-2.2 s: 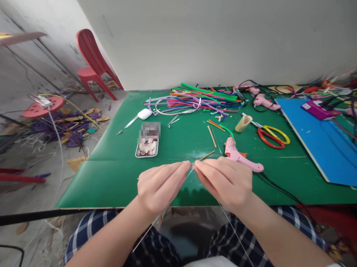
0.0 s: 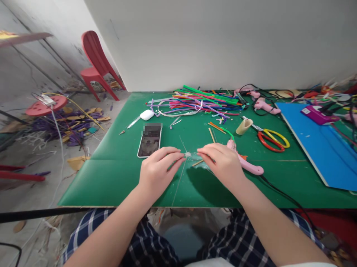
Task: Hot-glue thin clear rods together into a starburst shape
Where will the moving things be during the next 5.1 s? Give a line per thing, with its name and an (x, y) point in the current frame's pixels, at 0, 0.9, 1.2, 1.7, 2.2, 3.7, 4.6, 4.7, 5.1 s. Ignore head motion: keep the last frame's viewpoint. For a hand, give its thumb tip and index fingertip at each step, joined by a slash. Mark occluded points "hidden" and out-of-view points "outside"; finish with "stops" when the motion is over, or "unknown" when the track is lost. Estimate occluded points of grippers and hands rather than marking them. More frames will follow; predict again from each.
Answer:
pink hot glue gun: (240, 158) (240, 158) (240, 158) (240, 158) (235, 157) (199, 178) stops
left hand: (181, 158)/(184, 157) (174, 153)/(177, 144) (178, 152)/(183, 142) (181, 155)/(183, 144) (174, 152)/(178, 148) (179, 158)/(180, 154) stops
right hand: (201, 154)/(199, 153) (239, 147)/(236, 143) (246, 155)/(243, 148) (250, 161)/(248, 150) (241, 166)/(241, 159) (219, 182)/(209, 174) (221, 182)/(210, 175) stops

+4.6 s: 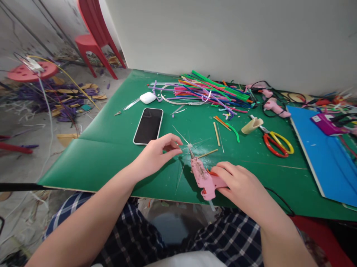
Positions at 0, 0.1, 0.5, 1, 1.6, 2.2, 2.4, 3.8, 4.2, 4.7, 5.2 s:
pink hot glue gun: (205, 179) (206, 180) (206, 177) (206, 178) (206, 178) (206, 178) (206, 178) (208, 179) (209, 180) (213, 180) (208, 179)
left hand: (181, 151)/(182, 147) (181, 151)/(182, 148) (182, 151)/(182, 148) (182, 151)/(182, 148) (182, 151)/(182, 148) (182, 151)/(182, 148) (182, 151)/(182, 149) (182, 152)/(182, 149) (180, 151)/(180, 147) (189, 164)/(188, 161) (188, 164)/(190, 165)

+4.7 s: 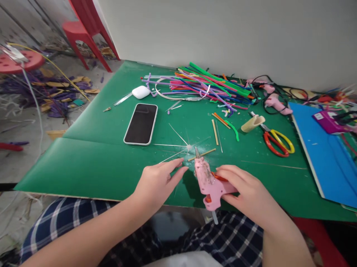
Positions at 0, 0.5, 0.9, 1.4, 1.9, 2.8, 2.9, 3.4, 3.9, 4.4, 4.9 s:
left hand: (184, 168)/(183, 163) (183, 167)/(185, 168) (183, 167)/(185, 169) stops
right hand: (227, 186)/(215, 176) (220, 185)/(209, 175) (220, 185)/(209, 175) (220, 184)/(209, 175) (221, 184)/(209, 175) (223, 186)/(211, 176) (224, 186)/(211, 176) (224, 186)/(211, 176) (222, 185)/(210, 175) (221, 187)/(209, 176) (221, 188)/(210, 177)

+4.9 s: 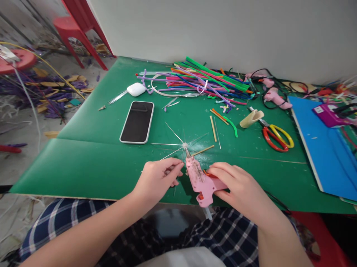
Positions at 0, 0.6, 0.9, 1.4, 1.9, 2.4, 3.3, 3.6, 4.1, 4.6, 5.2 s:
right hand: (219, 185)/(207, 174) (219, 183)/(208, 173) (222, 183)/(209, 173) (223, 184)/(209, 174) (223, 184)/(209, 174) (221, 184)/(208, 174) (220, 187)/(208, 175) (223, 185)/(210, 176) (222, 187)/(211, 178) (223, 187)/(211, 179) (224, 187)/(213, 181)

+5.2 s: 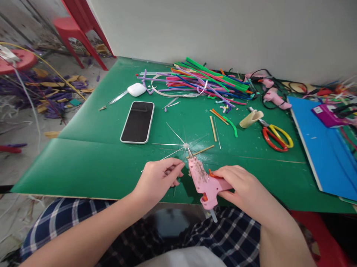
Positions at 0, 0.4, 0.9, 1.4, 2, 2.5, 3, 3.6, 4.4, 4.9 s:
pink hot glue gun: (206, 185) (207, 185) (206, 186) (205, 186) (207, 186) (206, 186) (204, 187) (225, 163) (255, 159) (263, 164)
right hand: (224, 186)/(213, 180) (224, 185)/(213, 180) (223, 186)/(213, 180) (223, 187)/(212, 181) (223, 187)/(214, 181) (221, 188)/(213, 181) (219, 190)/(210, 181) (237, 169)/(231, 157) (254, 148)/(251, 142) (221, 127)/(221, 130)

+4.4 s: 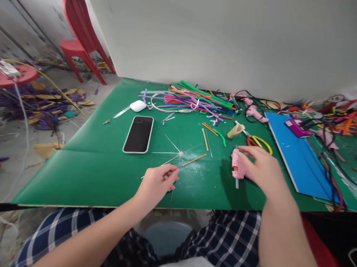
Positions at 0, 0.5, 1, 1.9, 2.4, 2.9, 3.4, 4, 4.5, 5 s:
single thin clear rod: (210, 145) (210, 145) (209, 149) (191, 192) (179, 183) (183, 176) (181, 179) (189, 167) (185, 158) (184, 158)
left hand: (179, 171)/(180, 174) (176, 166)/(177, 170) (169, 164)/(170, 170) (180, 177)/(183, 177) (186, 184)/(186, 184) (167, 165)/(167, 163) (165, 170)/(165, 172) (168, 151)/(169, 149) (170, 150)/(174, 147) (172, 153)/(175, 150)
right hand: (236, 154)/(235, 150) (211, 138)/(211, 141) (211, 137)/(210, 138) (199, 150)/(198, 153) (191, 157)/(190, 155) (204, 161)/(205, 158) (210, 169)/(204, 163) (194, 171)/(191, 170) (187, 164)/(187, 168) (187, 165)/(187, 169)

